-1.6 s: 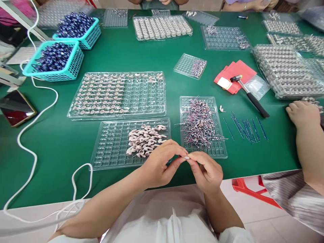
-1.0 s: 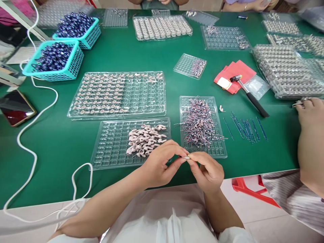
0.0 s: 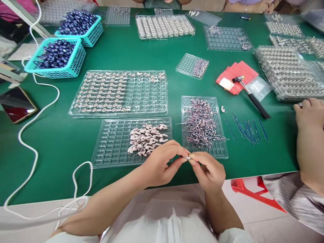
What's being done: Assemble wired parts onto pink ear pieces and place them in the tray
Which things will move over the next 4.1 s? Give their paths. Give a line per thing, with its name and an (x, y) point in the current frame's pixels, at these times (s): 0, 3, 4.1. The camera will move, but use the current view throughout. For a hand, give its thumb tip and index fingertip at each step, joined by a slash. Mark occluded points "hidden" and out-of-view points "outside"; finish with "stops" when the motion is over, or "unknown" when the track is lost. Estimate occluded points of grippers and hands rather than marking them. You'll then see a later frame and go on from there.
left hand: (185, 159)/(191, 158) (160, 74)/(158, 67) (186, 149)/(188, 148)
right hand: (192, 161)/(190, 158) (202, 156)/(198, 152) (201, 149)/(198, 150)

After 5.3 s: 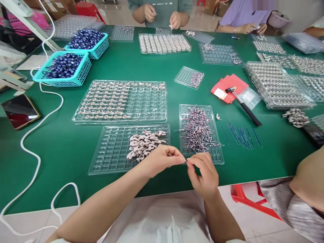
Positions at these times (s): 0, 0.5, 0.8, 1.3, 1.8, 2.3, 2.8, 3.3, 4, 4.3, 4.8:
small wired part: (187, 161) (188, 161) (189, 161) (191, 161) (192, 160) (193, 160) (196, 157) (195, 157) (193, 157) stops
left hand: (187, 161)/(182, 164) (189, 160)/(182, 165) (189, 161)/(182, 164) (187, 160)/(183, 165) (186, 159)/(185, 165) (187, 158)/(184, 163) (182, 156)/(190, 154) (187, 159)/(190, 154) (189, 159)/(190, 154) (188, 159)/(189, 153) (185, 158)/(191, 155)
right hand: (191, 164)/(187, 162) (193, 164)/(190, 162) (194, 163)/(192, 163) (196, 163)/(195, 163) (197, 162)/(196, 161) (198, 161)/(197, 160) (201, 160)/(201, 158) (199, 161)/(198, 159) (196, 162)/(195, 160) stops

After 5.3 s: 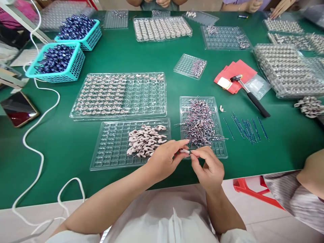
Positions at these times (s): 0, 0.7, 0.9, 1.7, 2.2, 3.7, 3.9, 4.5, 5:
pink ear piece: (185, 151) (185, 151) (184, 151) (185, 153) (187, 153) (192, 157) (193, 158) (191, 155) (192, 153)
left hand: (186, 152)/(190, 142) (184, 151)/(190, 140) (184, 151)/(189, 141) (183, 153)/(191, 143) (187, 157)/(190, 152) (190, 159)/(195, 158) (190, 159)/(195, 159) (189, 158)/(194, 156) (191, 163)/(193, 150)

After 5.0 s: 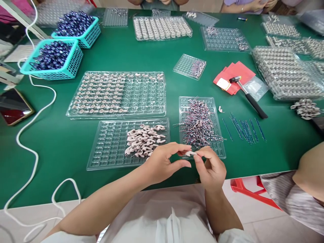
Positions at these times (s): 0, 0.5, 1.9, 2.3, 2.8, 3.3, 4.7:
right hand: (196, 157)/(195, 157) (197, 154)/(196, 159) (188, 159)/(187, 155) (189, 158)/(185, 156) (209, 152)/(206, 150) (205, 149)/(205, 144) (210, 151)/(205, 145)

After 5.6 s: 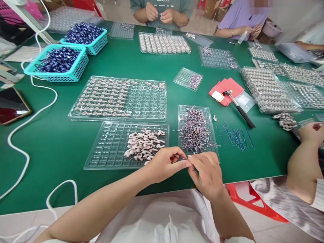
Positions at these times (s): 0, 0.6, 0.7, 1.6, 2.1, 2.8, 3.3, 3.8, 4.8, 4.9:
small wired part: (188, 159) (184, 154) (184, 154) (185, 156) (187, 159) (189, 160) (193, 155) (191, 155) (186, 154) (186, 154)
left hand: (190, 162)/(185, 163) (184, 152)/(183, 159) (184, 152)/(182, 159) (184, 152)/(179, 160) (185, 155)/(180, 161) (186, 154)/(179, 160) (183, 152)/(189, 149) (182, 151)/(189, 145) (179, 155)/(194, 143) (179, 154)/(194, 144)
right hand: (191, 163)/(185, 158) (188, 158)/(183, 155) (187, 158)/(184, 155) (188, 160)/(187, 159) (192, 161)/(191, 161) (194, 161)/(193, 161) (197, 158)/(196, 159) (195, 158)/(194, 158) (189, 157)/(186, 157) (189, 157)/(186, 158)

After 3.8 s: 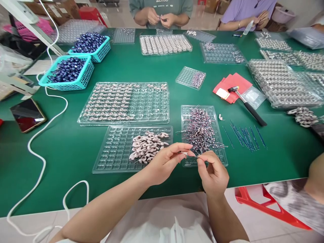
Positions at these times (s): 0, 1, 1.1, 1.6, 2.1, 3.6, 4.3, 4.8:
pink ear piece: (185, 153) (186, 156) (186, 155) (186, 155) (187, 157) (190, 156) (164, 136) hidden
left hand: (185, 154)/(193, 148) (183, 157)/(198, 146) (183, 157)/(198, 146) (183, 157)/(196, 146) (185, 159)/(196, 146) (185, 160)/(190, 150) (164, 136)/(163, 139) (151, 105)/(151, 101)
right hand: (200, 161)/(198, 160) (193, 159)/(190, 160) (193, 159)/(190, 160) (192, 161)/(190, 157) (193, 161)/(191, 158) (196, 159)/(195, 160) (194, 160)/(192, 155) (194, 161)/(191, 159)

